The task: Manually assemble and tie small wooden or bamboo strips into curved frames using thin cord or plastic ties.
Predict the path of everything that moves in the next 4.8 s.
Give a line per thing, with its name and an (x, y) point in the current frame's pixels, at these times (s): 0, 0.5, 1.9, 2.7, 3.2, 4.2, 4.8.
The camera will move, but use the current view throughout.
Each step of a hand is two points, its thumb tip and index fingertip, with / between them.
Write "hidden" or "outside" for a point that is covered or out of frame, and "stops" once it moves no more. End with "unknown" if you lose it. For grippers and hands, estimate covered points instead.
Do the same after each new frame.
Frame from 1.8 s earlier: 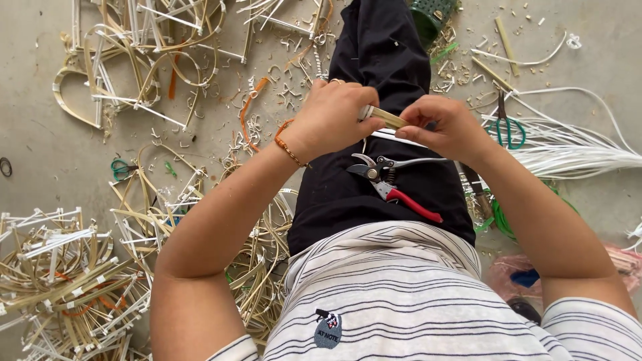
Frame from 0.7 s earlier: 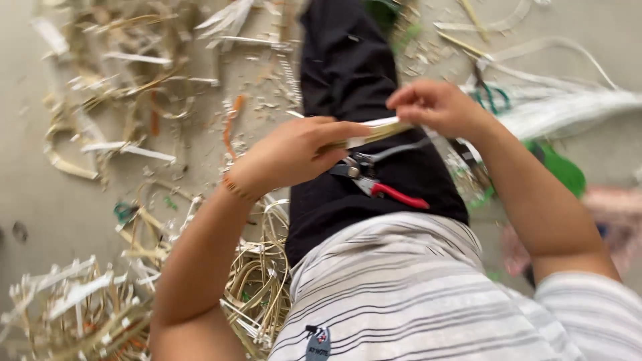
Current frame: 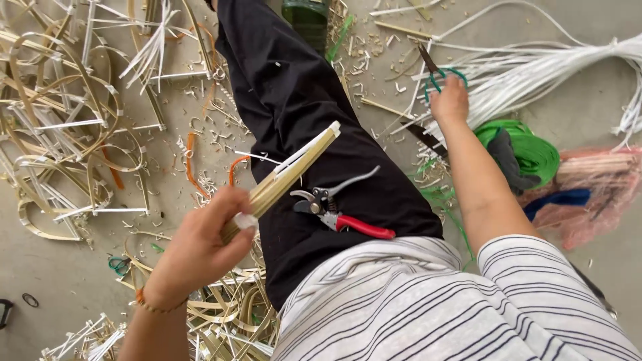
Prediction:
curved bamboo frame with white crossbars: (286, 175) (214, 121) (201, 143) (255, 202) (265, 196) (269, 157) (258, 114)
green-handled scissors: (437, 76) (410, 79) (333, 170) hidden hidden (382, 130) (382, 130)
left hand: (246, 234)/(245, 215) (213, 158)/(232, 143) (234, 187)/(253, 162) (248, 212)/(243, 205) (208, 165)/(207, 170) (217, 173)/(243, 157) (233, 126)/(197, 92)
right hand: (431, 94)/(444, 82) (404, 102)/(407, 98) (334, 167)/(342, 175) (267, 192)/(261, 183) (282, 188)/(287, 186) (311, 102)/(312, 117) (306, 83)/(300, 72)

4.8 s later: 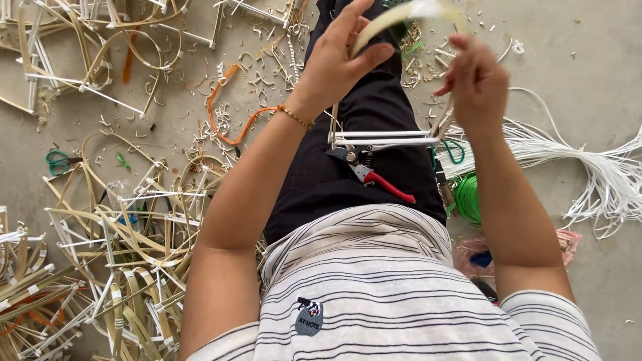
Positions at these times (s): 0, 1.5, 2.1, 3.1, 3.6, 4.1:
curved bamboo frame with white crossbars: (399, 60) (383, 109) (399, 120) (371, 132) (353, 82) (248, 67)
green-handled scissors: (446, 146) (446, 146) (446, 146) (439, 167) (440, 162) (440, 162)
left hand: (386, 53)/(376, 11) (376, 90)/(372, 97) (385, 113)/(370, 125) (341, 144)/(326, 155) (300, 117)/(300, 128) (236, 80)/(256, 85)
right hand: (454, 58)/(445, 51) (411, 106)/(401, 119) (446, 88)/(441, 83) (435, 160)/(433, 163) (458, 165)/(472, 170) (459, 173)/(457, 175)

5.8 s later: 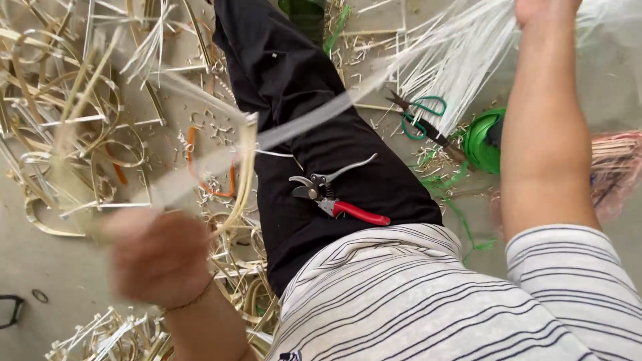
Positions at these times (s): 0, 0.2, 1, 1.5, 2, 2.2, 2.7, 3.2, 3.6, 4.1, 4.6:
curved bamboo frame with white crossbars: (160, 140) (70, 216) (189, 140) (190, 148) (196, 160) (196, 160) (209, 156) (109, 225) (85, 197) (266, 173) (274, 178)
green-handled scissors: (416, 112) (416, 112) (399, 112) (401, 94) (335, 167) (339, 162) (394, 94) (386, 89) stops
single white binding strip: (321, 113) (150, 155) (253, 156) (237, 160) (233, 162) (232, 163) (240, 146) (266, 144) outside (242, 54) (236, 79)
bundle of white plastic strips: hidden (473, 46) (404, 89) stops
left hand: (168, 240)/(182, 239) (128, 218)/(133, 217) (237, 157)/(249, 153) (241, 164)/(252, 163) (242, 168)/(253, 162) (244, 166)/(252, 162) (258, 181)/(264, 178) (155, 260)/(167, 254) (97, 215)/(111, 217) (247, 170)/(253, 181) (254, 182)/(258, 194)

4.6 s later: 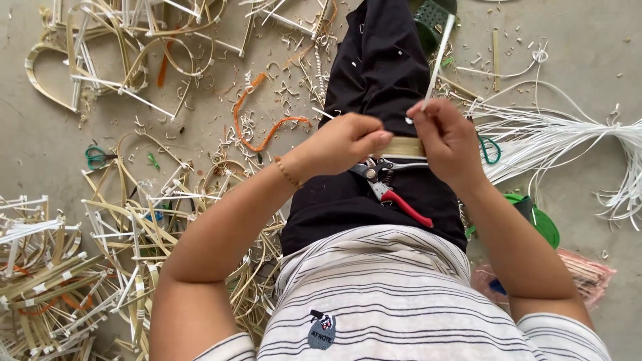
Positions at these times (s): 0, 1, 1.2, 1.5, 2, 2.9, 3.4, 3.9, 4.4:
curved bamboo frame with white crossbars: (399, 147) (391, 149) (391, 150) (392, 149) (403, 142) (406, 144) (402, 152) (403, 151) (405, 162)
single white binding strip: (439, 58) (426, 71) (434, 78) (436, 79) (510, 142) (459, 163) (456, 171) (457, 173) (422, 95)
left hand: (390, 138)/(373, 152) (386, 138)/(368, 160) (386, 138)/(374, 159) (386, 167)/(391, 132) (386, 150)/(388, 127) (388, 154)/(401, 127) (381, 144)/(371, 157) (383, 146)/(388, 141) (385, 157)/(393, 154)
right hand: (420, 115)/(417, 116) (408, 126)/(408, 124) (413, 128)/(413, 126) (417, 127)/(417, 124) (426, 167)/(441, 159) (391, 154)/(398, 161) (385, 166)/(392, 170) (386, 165)/(393, 169) (405, 129)/(409, 133)

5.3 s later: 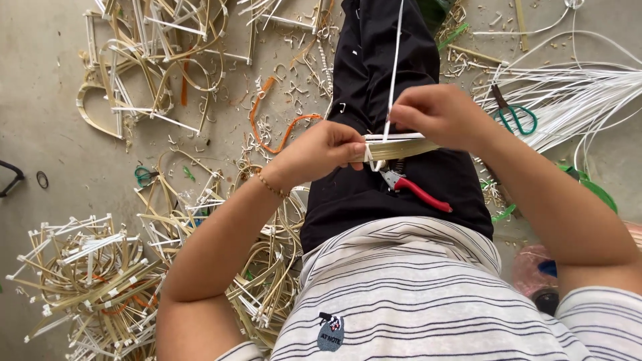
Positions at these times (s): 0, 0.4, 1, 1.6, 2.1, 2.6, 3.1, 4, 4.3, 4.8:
curved bamboo frame with white crossbars: (393, 147) (397, 144) (394, 148) (396, 145) (397, 139) (402, 148) (402, 142) (405, 149) (409, 143) (420, 110)
single white binding strip: (394, 75) (367, 115) (370, 95) (406, 99) (444, 114) (410, 84) (421, 93) (440, 88) (423, 46) (326, 56)
left hand: (364, 148)/(366, 156) (371, 143)/(369, 158) (381, 169)/(376, 146) (371, 163)/(376, 141) (376, 155)/(379, 134) (378, 167)/(382, 147) (376, 155)/(380, 132) (382, 170)/(385, 145) (369, 143)/(395, 128) (336, 100)/(346, 88)
right hand: (389, 126)/(389, 127) (376, 184)/(373, 180) (380, 109)/(384, 126) (409, 83)/(416, 90) (378, 171)/(376, 174) (390, 98)/(393, 113) (422, 73)/(433, 88) (387, 110)/(393, 125) (379, 114)/(385, 130) (436, 68)/(416, 62)

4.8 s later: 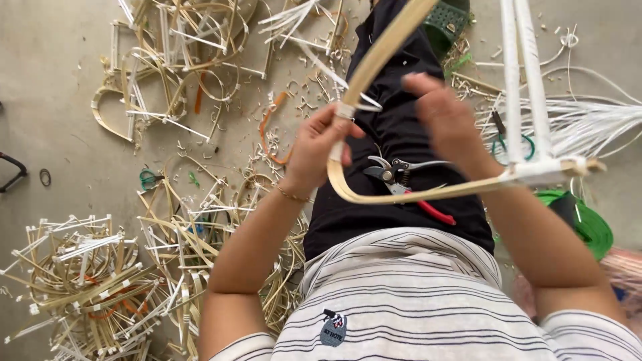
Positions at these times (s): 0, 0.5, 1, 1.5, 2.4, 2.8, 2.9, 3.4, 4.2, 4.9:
curved bamboo frame with white crossbars: (421, 130) (402, 117) (427, 123) (411, 119) (403, 122) (422, 125) (422, 125) (316, 88) (353, 117) (347, 94)
single white binding strip: (336, 78) (469, 106) (413, 99) (385, 110) (387, 117) (404, 111) (404, 110) (369, 180) (435, 118) (424, 133)
left hand: (343, 118)/(352, 108) (343, 137)/(360, 139) (352, 139)/(377, 143) (356, 141)/(376, 148) (359, 142)/(376, 145) (364, 144)/(379, 151) (364, 143)/(379, 151) (314, 117)/(330, 112) (396, 140)/(413, 141) (384, 124)/(392, 117)
right hand: (436, 93)/(418, 88) (556, 98)/(541, 104) (383, 115)/(389, 103) (372, 132)/(373, 120) (374, 161)/(365, 154) (377, 164)/(368, 155) (377, 162)/(366, 154) (436, 241)/(436, 243) (413, 166)/(419, 170) (496, 159)/(505, 140)

